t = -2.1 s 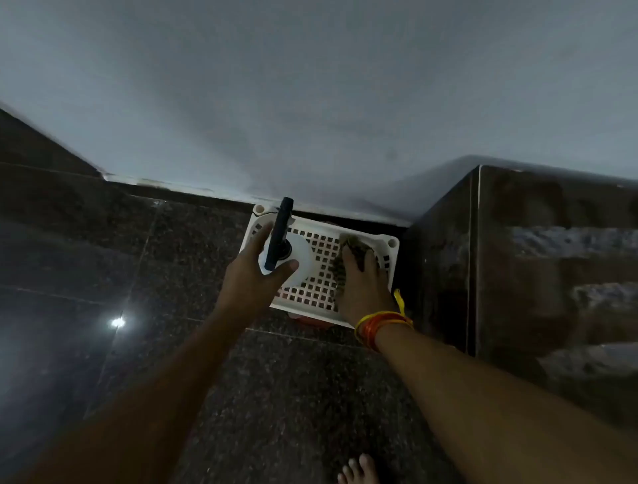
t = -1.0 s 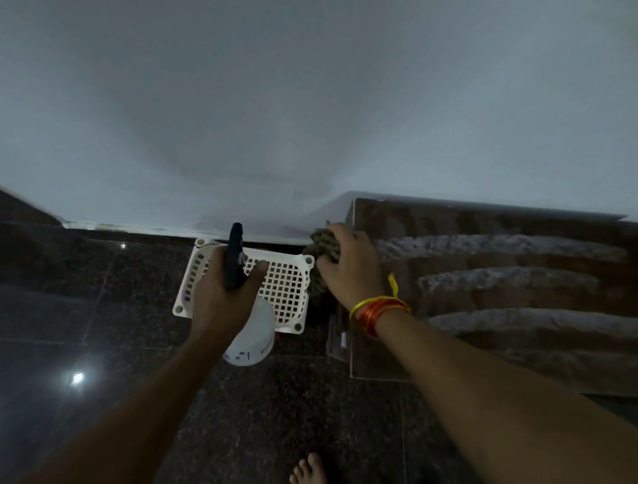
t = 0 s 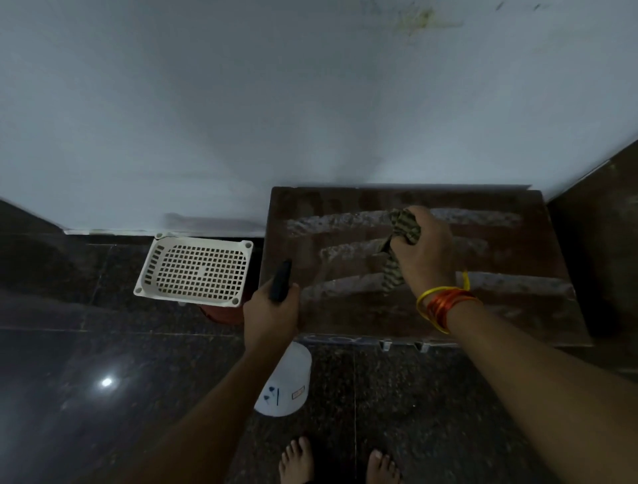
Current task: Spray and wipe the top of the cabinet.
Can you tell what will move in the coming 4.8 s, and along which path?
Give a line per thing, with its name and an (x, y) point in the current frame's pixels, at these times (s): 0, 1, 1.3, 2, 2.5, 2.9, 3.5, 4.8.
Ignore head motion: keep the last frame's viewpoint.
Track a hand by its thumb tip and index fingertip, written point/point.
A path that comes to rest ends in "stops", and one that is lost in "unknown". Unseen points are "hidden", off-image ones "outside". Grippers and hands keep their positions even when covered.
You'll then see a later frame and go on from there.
white spray bottle with black trigger: (285, 371) (220, 375) (204, 387) (244, 329) (291, 338) (284, 367) (232, 404) (218, 367)
green checkered cloth: (400, 245) (430, 278) (444, 278) (434, 270) (457, 273) (483, 278) (442, 285) (327, 269)
left hand: (295, 283)/(297, 291) (320, 364)/(311, 348) (307, 375)/(301, 354) (296, 251)/(288, 268) (364, 282)/(353, 293) (378, 349)/(367, 345) (324, 380)/(326, 363) (236, 301)/(235, 316)
right hand: (398, 237)/(405, 209) (430, 270)/(435, 246) (447, 269)/(451, 247) (437, 260)/(445, 232) (463, 263)/(474, 236) (487, 270)/(498, 244) (443, 273)/(450, 251) (305, 283)/(321, 264)

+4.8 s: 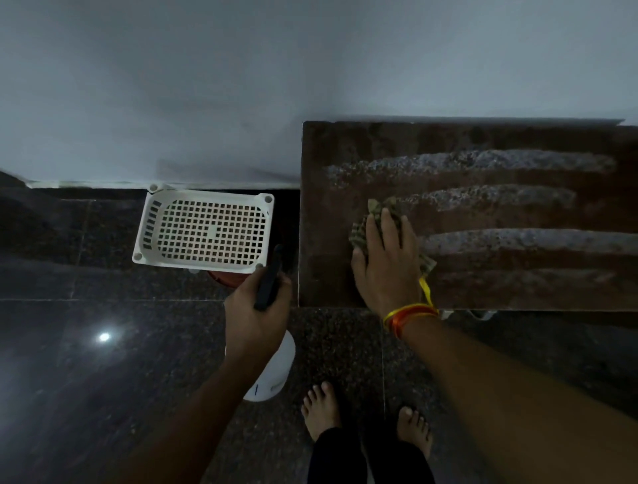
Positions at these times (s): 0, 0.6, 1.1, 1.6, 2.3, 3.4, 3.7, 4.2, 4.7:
white spray bottle with black trigger: (271, 359) (249, 360) (260, 348) (245, 342) (250, 319) (250, 289) (250, 277) (253, 260) (259, 253)
green checkered cloth: (384, 230) (344, 256) (335, 274) (352, 257) (331, 241) (325, 234) (326, 160) (325, 160) (333, 150)
left hand: (283, 276)/(283, 294) (265, 272)/(268, 281) (265, 260)/(268, 272) (255, 256)/(254, 267) (259, 235)/(259, 246) (256, 204)/(257, 221) (256, 198)/(257, 216) (264, 182)/(266, 194) (273, 179)/(275, 190)
right hand: (359, 248)/(374, 223) (321, 276)/(335, 249) (315, 301)/(327, 273) (336, 281)/(345, 254) (310, 267)/(322, 239) (310, 261)/(312, 237) (308, 176)/(317, 161) (307, 175)/(316, 159) (318, 166)/(328, 150)

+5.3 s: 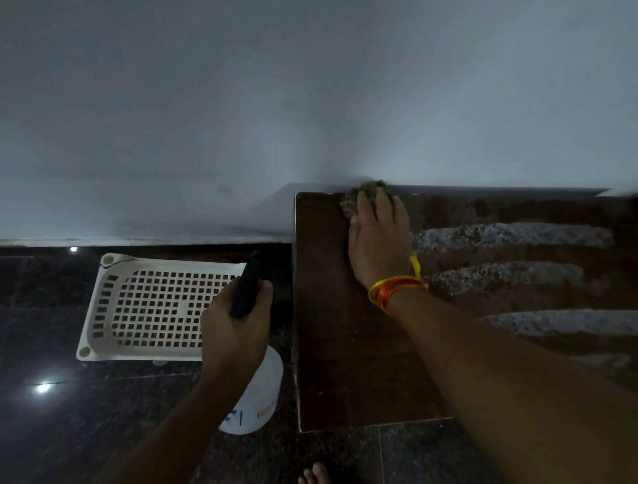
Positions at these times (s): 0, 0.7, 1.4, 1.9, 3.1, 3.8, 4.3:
white spray bottle with black trigger: (255, 383) (279, 442) outside outside outside (419, 408) (418, 379)
green checkered cloth: (369, 203) (380, 218) (365, 335) (418, 341) (451, 342) (437, 254) (432, 230)
left hand: (268, 280)/(272, 295) (282, 312)/(288, 332) (308, 383)/(317, 409) (356, 393)/(362, 419) (418, 356)/(425, 381) (403, 274)/(411, 294) (404, 254)/(413, 271)
right hand: (358, 217)/(367, 197) (370, 237)/(375, 217) (351, 370)/(356, 333) (407, 371)/(409, 336) (441, 372)/(442, 338) (425, 277)/(428, 254) (420, 249)/(424, 228)

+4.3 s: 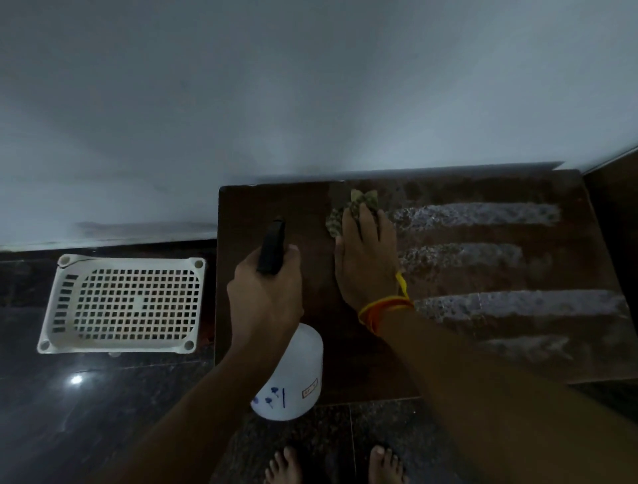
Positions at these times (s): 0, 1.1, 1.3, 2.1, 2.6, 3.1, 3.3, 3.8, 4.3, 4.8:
white spray bottle with black trigger: (292, 364) (305, 396) (310, 415) outside outside (389, 482) (397, 465) (383, 393) (359, 343) (354, 347)
green checkered cloth: (357, 217) (375, 220) (376, 192) (386, 341) (420, 318) (413, 287) (407, 246) (402, 218) (401, 188) (399, 180)
left hand: (290, 243)/(294, 260) (308, 267)/(311, 287) (309, 287)/(313, 306) (342, 334)/(345, 358) (366, 351)/(373, 377) (378, 327)/(382, 347) (381, 319)/(386, 336) (374, 264)/(378, 279) (355, 219)/(357, 231) (349, 222)/(350, 231)
right hand: (342, 237)/(352, 215) (361, 242)/(370, 221) (362, 211)/(371, 193) (373, 374)/(380, 339) (406, 344)/(414, 313) (399, 311)/(406, 284) (395, 268)/(401, 246) (389, 239)/(397, 219) (387, 207)/(395, 188) (386, 195)/(395, 176)

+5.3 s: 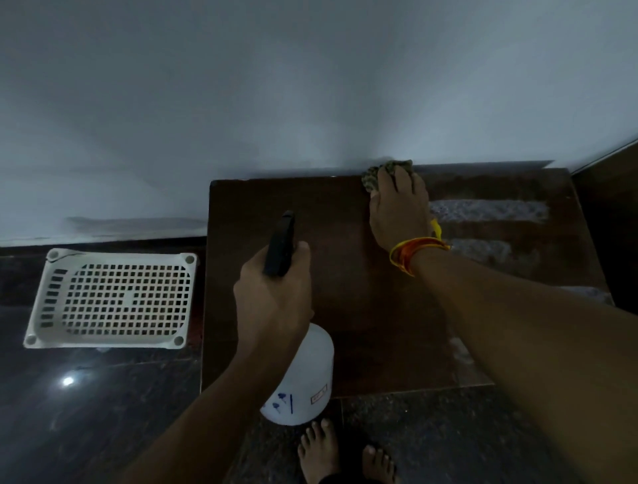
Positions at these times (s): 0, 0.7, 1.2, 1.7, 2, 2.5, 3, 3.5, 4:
white spray bottle with black trigger: (302, 366) (365, 418) outside outside outside (410, 458) (463, 396) (471, 354) (401, 462)
green checkered cloth: (390, 179) (393, 300) (427, 357) (609, 300) (631, 298) (631, 299) outside outside (625, 288)
left hand: (301, 240)/(305, 256) (360, 273)/(365, 295) (431, 334)/(442, 360) (531, 383)/(522, 411) (555, 416)/(540, 422) (551, 461)/(498, 424) (605, 379)/(573, 348) (593, 288)/(554, 285) (497, 399)/(489, 392)
right hand: (376, 192)/(386, 172) (378, 337)/(388, 304) (426, 402)/(428, 362) (620, 301)/(632, 271) outside outside outside outside (633, 288)/outside

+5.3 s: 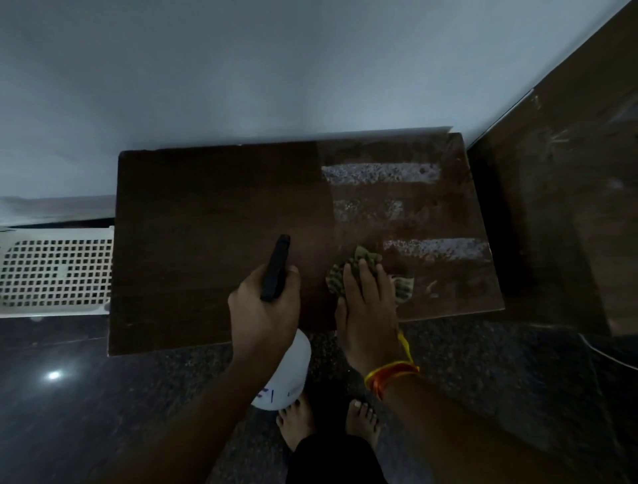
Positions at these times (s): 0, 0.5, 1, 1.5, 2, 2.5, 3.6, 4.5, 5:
white spray bottle with black trigger: (285, 364) (279, 338) (280, 333) (270, 318) (284, 281) (280, 256) (296, 247) (311, 265) (346, 280)
green checkered cloth: (364, 273) (363, 283) (362, 282) (355, 237) (351, 193) (340, 161) (368, 145) (401, 142) (401, 182)
left hand: (293, 264)/(292, 286) (278, 224)/(284, 245) (278, 216)/(283, 237) (271, 204)/(275, 223) (284, 172)/(286, 186) (282, 154)/(284, 167) (290, 148)/(291, 158) (302, 161)/(304, 174) (334, 175)/(339, 189)
right hand: (341, 299)/(349, 273) (340, 305)/(350, 281) (339, 305)/(349, 281) (334, 258)/(345, 236) (330, 210)/(341, 192) (322, 177)/(331, 162) (347, 154)/(356, 140) (381, 149)/(390, 137) (383, 197)/(389, 182)

